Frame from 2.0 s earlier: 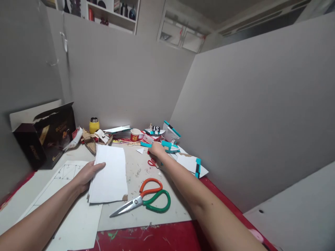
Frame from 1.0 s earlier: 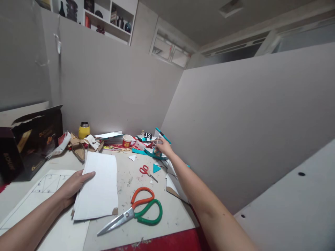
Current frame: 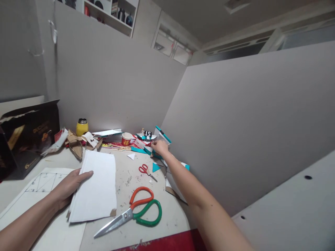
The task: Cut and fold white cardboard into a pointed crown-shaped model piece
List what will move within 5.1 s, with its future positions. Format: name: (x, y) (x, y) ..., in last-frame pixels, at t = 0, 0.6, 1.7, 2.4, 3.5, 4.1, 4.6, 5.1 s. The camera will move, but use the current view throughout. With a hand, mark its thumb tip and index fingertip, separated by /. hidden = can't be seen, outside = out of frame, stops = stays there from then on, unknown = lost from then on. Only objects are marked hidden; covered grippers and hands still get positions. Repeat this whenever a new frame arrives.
white cardboard sheet with a brown corner: (95, 187) (95, 187) (96, 187) (95, 187) (94, 188) (95, 186) (97, 185) (97, 178)

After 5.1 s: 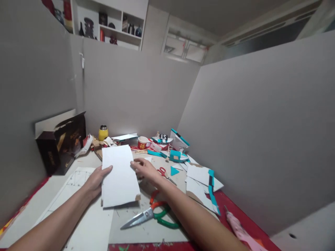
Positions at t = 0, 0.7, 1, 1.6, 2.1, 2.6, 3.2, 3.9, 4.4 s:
white cardboard sheet with a brown corner: (120, 176) (118, 162) (116, 163) (126, 166) (123, 167) (119, 167) (130, 157) (128, 158) (137, 157)
stack of white cardboard sheets: hidden hidden hidden hidden hidden hidden (126, 134) (105, 145) (116, 158)
left hand: (116, 168)/(118, 165) (113, 164)/(114, 160) (118, 168)/(119, 165) (121, 172)/(125, 168) (117, 166)/(118, 163) (111, 163)/(112, 162) (121, 170)/(121, 166) (112, 162)/(116, 163) (109, 161)/(111, 161)
right hand: (130, 162)/(132, 162) (131, 172)/(137, 177) (133, 172)/(135, 175) (132, 171)/(131, 172) (134, 168)/(139, 174) (136, 158)/(138, 171) (139, 157)/(141, 165) (140, 165)/(136, 160) (140, 163)/(138, 158)

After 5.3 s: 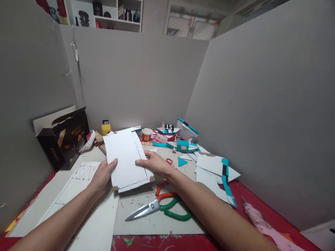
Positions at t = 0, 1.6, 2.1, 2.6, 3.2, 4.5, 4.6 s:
white cardboard sheet with a brown corner: (133, 162) (130, 181) (130, 181) (130, 181) (132, 183) (132, 186) (136, 193)
stack of white cardboard sheets: (121, 158) (86, 166) stops
large orange and green scissors: (158, 204) (158, 204) (158, 204) (158, 204) (158, 204) (191, 170) (196, 171)

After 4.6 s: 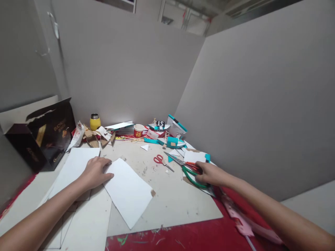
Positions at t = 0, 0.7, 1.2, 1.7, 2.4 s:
white cardboard sheet with a brown corner: (128, 190) (132, 197) (141, 197) (143, 199) (143, 201)
red pencil: hidden (127, 157) (136, 154) (167, 150) (150, 148)
clear plastic ruler: hidden (118, 161) (118, 160) (145, 160) (145, 175)
left hand: (113, 173)/(113, 164) (114, 172)/(112, 161) (140, 233)/(141, 194) (138, 213)/(144, 186) (134, 196)/(135, 177)
right hand: (199, 175)/(197, 172) (132, 163)/(125, 159) (139, 161)/(139, 159) (162, 159)/(167, 160) (146, 154)/(146, 156)

